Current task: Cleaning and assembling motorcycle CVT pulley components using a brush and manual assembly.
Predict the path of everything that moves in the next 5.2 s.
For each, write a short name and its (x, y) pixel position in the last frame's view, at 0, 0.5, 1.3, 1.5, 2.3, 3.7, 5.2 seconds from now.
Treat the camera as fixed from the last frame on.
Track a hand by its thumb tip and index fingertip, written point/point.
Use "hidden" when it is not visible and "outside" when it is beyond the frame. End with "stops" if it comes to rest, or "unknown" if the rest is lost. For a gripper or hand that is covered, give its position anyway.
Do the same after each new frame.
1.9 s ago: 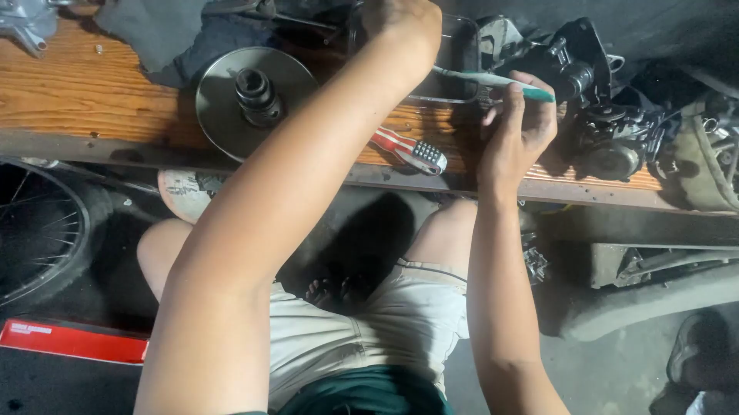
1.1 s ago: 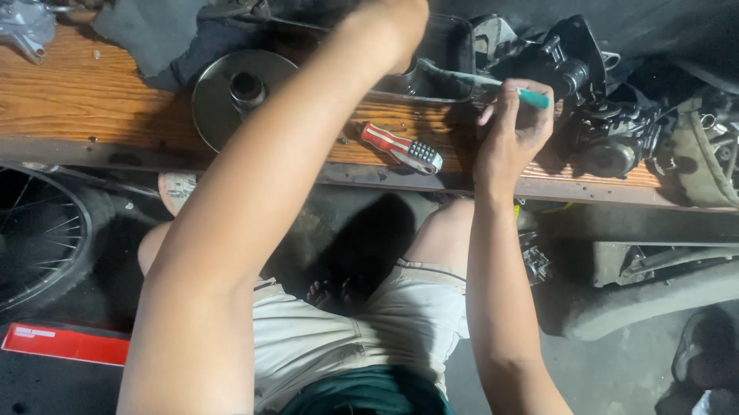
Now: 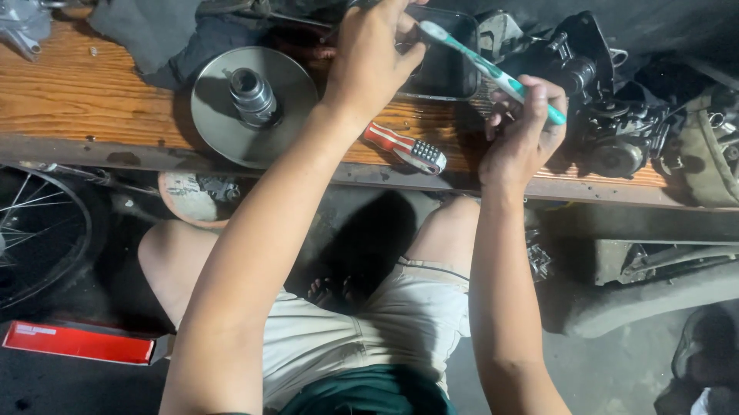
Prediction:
green and white toothbrush: (492, 71) (489, 71) (488, 70) (495, 71) (487, 69) (477, 76) (449, 135)
small metal guide pin: hidden (423, 34) hidden hidden hidden (420, 36) (397, 58)
left hand: (418, 46)/outside (425, 40)/(427, 25) (417, 43)/(418, 1) (418, 36)/(419, 30) (414, 38)/(410, 3) (418, 34)/(415, 31) (392, 50)/(393, 22)
right hand: (545, 90)/(528, 84) (525, 81)/(512, 79) (536, 86)/(521, 80) (536, 83)/(524, 80) (535, 84)/(521, 80) (508, 80)/(500, 79) (404, 72)/(402, 55)

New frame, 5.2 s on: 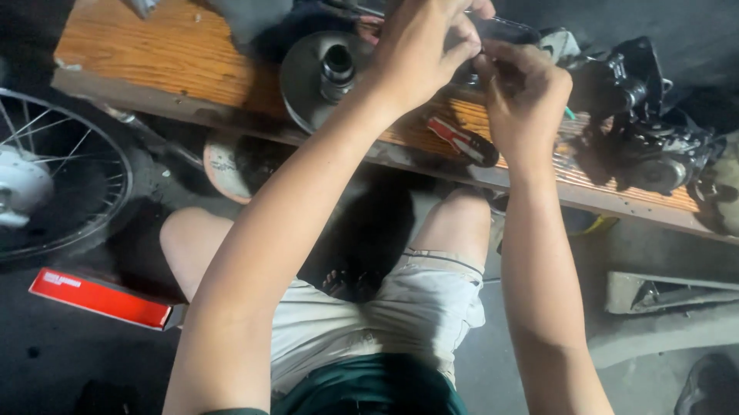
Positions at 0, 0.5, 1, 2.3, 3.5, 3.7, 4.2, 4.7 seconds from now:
grey cloth rag: (254, 16) hidden hidden (345, 141) (361, 153) (359, 158) (360, 167) (353, 140)
small metal guide pin: (479, 50) (462, 55) (437, 58) (379, 114) hidden hidden hidden hidden
right hand: (483, 64)/(484, 47) (465, 67)/(467, 59) (443, 70)/(439, 60) (383, 126)/(382, 120) (378, 138)/(382, 123) (374, 140)/(381, 123) (384, 133)/(394, 117) (369, 141)/(382, 118)

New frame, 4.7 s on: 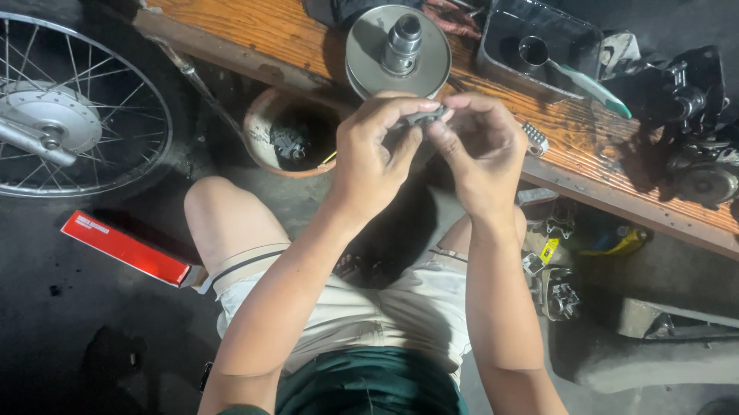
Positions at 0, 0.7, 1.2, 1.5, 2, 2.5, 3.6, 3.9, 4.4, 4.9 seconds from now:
grey cloth rag: (421, 120) (401, 155) (386, 170) (381, 166) (361, 74) hidden (304, 3) (304, 3) outside (272, 3)
small metal guide pin: hidden (423, 115) (403, 115) (397, 107) hidden hidden hidden hidden hidden hidden
left hand: (424, 123)/(435, 107) (418, 124)/(421, 111) (400, 117)/(393, 104) (396, 112)/(389, 102) (349, 36)/(334, 14) (412, 25)/(398, 15) (381, 77)/(374, 68) (303, 12)/outside outside outside
right hand: (430, 125)/(448, 104) (423, 120)/(429, 117) (409, 120)/(407, 121) (402, 119)/(402, 119) (456, 118)/(469, 109) (489, 138)/(492, 139) (495, 121)/(489, 112) (428, 139)/(419, 136) (406, 152)/(397, 150) (437, 127)/(421, 127)

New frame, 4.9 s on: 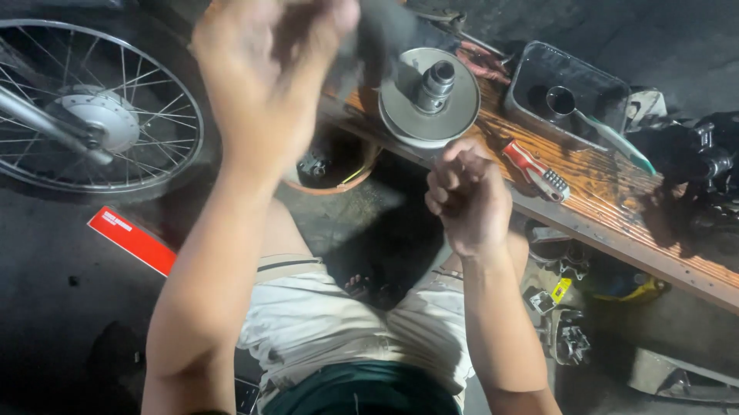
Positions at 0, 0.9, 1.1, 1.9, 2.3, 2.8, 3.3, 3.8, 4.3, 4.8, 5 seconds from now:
grey cloth rag: (367, 44) (474, 185) (490, 193) (477, 192) (471, 184) (475, 189) (477, 186) (427, 117) (394, 36) (377, 33) (377, 33)
left hand: (360, 34)/(352, 20) (464, 181)/(459, 168) (473, 189)/(471, 182) (475, 190)/(477, 175) (465, 184)/(475, 175) (472, 190)/(482, 174) (466, 191)/(474, 177) (444, 77)/(444, 73) (399, 11)/(389, 24) (475, 191)/(482, 182) (483, 194)/(489, 183)
right hand: (471, 157)/(457, 156) (493, 187)/(482, 193) (498, 189)/(488, 196) (487, 179)/(485, 180) (471, 187)/(474, 180) (484, 178)/(476, 173) (481, 183)/(480, 183) (498, 169)/(486, 155) (469, 184)/(474, 155) (488, 175)/(497, 142) (492, 180)/(497, 144)

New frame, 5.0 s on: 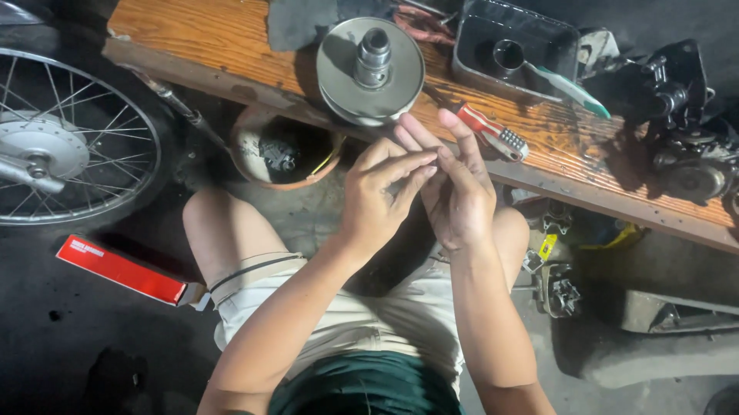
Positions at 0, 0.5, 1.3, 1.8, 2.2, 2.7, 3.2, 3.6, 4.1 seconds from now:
small metal guide pin: hidden hidden hidden (437, 105) (417, 121) (413, 133) (391, 119) (377, 94) (372, 77)
left hand: (436, 168)/(439, 156) (444, 163)/(449, 164) (455, 127)/(469, 100) (434, 118)/(443, 100) (417, 128)/(423, 116) (415, 143)/(414, 131) (392, 121)/(392, 118) (375, 97)/(373, 96) (369, 85)/(365, 85)
right hand: (444, 151)/(444, 113) (494, 152)/(461, 104) (492, 112)/(483, 70) (442, 114)/(446, 109) (423, 124)/(428, 115) (410, 138)/(423, 107) (396, 118)/(393, 124) (379, 101)/(382, 100) (379, 87)/(377, 77)

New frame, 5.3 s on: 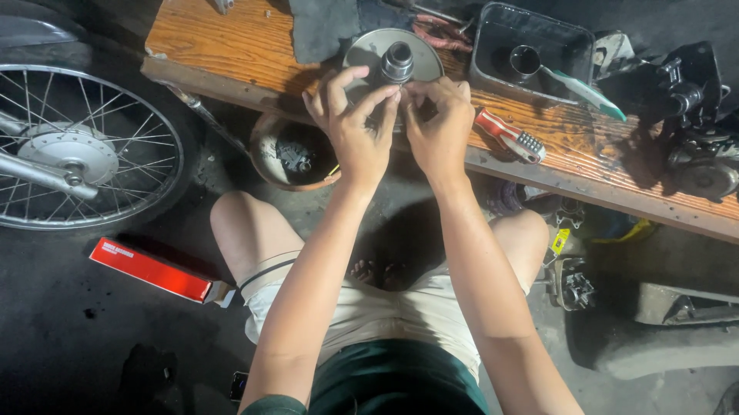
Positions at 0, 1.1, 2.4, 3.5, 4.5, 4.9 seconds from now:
left hand: (399, 97)/(397, 92) (396, 101)/(396, 95) (396, 71)/(425, 35) (409, 74)/(412, 43) (415, 70)/(413, 49) (411, 67)/(411, 48)

